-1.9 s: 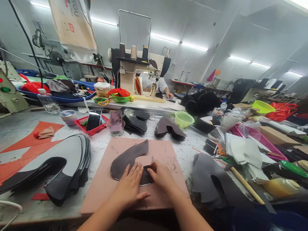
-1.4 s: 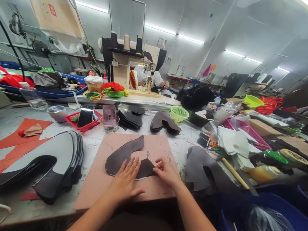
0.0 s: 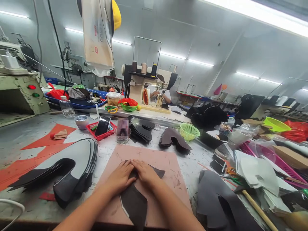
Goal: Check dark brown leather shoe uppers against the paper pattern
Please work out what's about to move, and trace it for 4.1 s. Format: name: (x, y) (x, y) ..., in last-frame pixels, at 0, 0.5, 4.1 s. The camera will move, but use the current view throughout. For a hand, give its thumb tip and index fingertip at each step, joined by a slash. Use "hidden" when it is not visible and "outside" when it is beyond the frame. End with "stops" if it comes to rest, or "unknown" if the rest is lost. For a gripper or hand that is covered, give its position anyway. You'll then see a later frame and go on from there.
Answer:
dark brown leather shoe upper: (135, 189) (140, 165) hidden
dark brown leather shoe upper: (214, 189) (214, 189) (209, 183)
left hand: (135, 179)/(137, 165) (144, 178)/(145, 167) (134, 199)/(136, 179)
right hand: (136, 172)/(131, 163) (146, 201)/(149, 182) (221, 191)/(212, 185)

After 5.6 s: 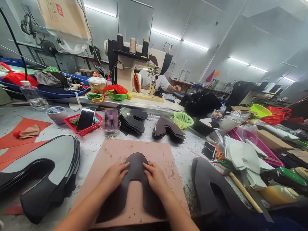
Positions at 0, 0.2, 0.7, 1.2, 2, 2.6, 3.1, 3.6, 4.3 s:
dark brown leather shoe upper: (136, 167) (137, 166) (137, 167) (139, 165) (140, 165) (131, 161) (130, 165) (78, 181) (129, 170)
left hand: (126, 169)/(130, 163) (127, 169)/(131, 163) (126, 169)/(130, 164) (137, 168)/(139, 157) (139, 169)/(144, 160) (123, 141)/(127, 137) (127, 166)/(125, 169) (68, 186)/(73, 181) (118, 172)/(125, 172)
right hand: (146, 171)/(140, 163) (147, 171)/(141, 163) (147, 171)/(142, 164) (154, 182)/(151, 180) (160, 190)/(157, 190) (157, 189)/(155, 183) (138, 189)/(131, 178) (128, 176)/(119, 172) (142, 176)/(140, 156)

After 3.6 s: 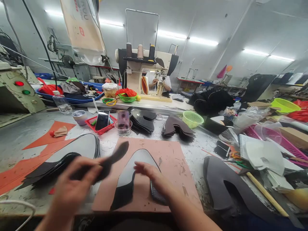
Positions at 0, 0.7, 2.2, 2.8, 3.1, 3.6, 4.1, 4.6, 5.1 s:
dark brown leather shoe upper: (105, 166) (142, 162) (144, 161) (153, 160) (153, 159) (153, 159) (148, 154) (143, 163) (141, 167)
left hand: (99, 168)/(101, 166) (134, 163)/(139, 164) (140, 164)/(142, 159) (154, 165)/(158, 157) (156, 166)/(160, 158) (158, 179)/(157, 155) (150, 167)/(153, 153) (146, 160)/(151, 153) (135, 166)/(133, 159)
right hand: (142, 166)/(134, 164) (154, 168)/(152, 150) (151, 164)/(146, 159) (170, 187)/(169, 189) (172, 187)/(171, 189) (170, 181)/(163, 174) (145, 173)/(152, 158) (145, 171)/(151, 156) (166, 178)/(162, 169)

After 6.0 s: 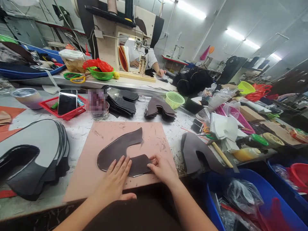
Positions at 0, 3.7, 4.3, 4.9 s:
white and black shoe pattern piece: (43, 136) hidden (123, 144) (128, 144)
right hand: (149, 165)/(150, 162) (193, 147)/(192, 145) (197, 146)/(194, 144) (199, 144)/(197, 145)

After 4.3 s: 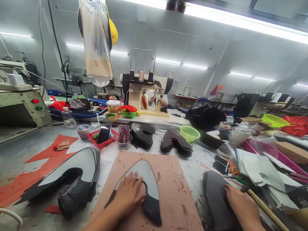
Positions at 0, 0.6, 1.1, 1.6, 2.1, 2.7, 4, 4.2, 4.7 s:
dark brown leather shoe upper: (217, 189) (217, 189) (166, 192) (149, 176) (148, 175) (149, 176) (153, 175) (158, 178) (160, 176)
left hand: (144, 196)/(143, 179) (146, 208)/(150, 185) (152, 205)/(150, 172) (140, 178)/(141, 168) (139, 177)/(143, 173) (139, 177)/(142, 174) (150, 177)/(154, 173) (154, 178)/(157, 171) (156, 179)/(160, 171)
right hand: (228, 190)/(224, 188) (229, 187)/(227, 188) (175, 199)/(171, 194) (159, 181)/(156, 169) (158, 179)/(153, 173) (158, 179)/(153, 174) (159, 181)/(156, 175) (168, 200)/(165, 194) (178, 208)/(175, 208)

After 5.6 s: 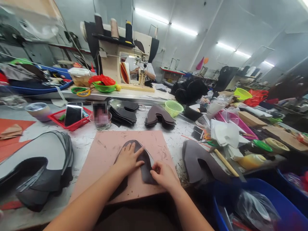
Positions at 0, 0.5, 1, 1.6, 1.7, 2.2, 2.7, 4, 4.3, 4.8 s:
dark brown leather shoe upper: (140, 153) (122, 147) (133, 153) (138, 153) (138, 153) (141, 154) (143, 153) (135, 154) (123, 158) (122, 169)
left hand: (142, 162)/(143, 147) (115, 144)/(121, 141) (128, 154)/(135, 148) (133, 154)/(138, 147) (135, 155)/(138, 148) (142, 159)/(138, 148) (145, 159)/(139, 146) (131, 150)/(137, 146) (118, 152)/(119, 146) (112, 184)/(120, 175)
right hand: (152, 172)/(151, 171) (144, 160)/(140, 159) (142, 160)/(141, 155) (145, 158)/(147, 160) (145, 158)/(147, 160) (156, 173)/(156, 160) (159, 174)/(161, 170) (141, 169)/(146, 154) (153, 175)/(154, 161) (142, 181)/(138, 180)

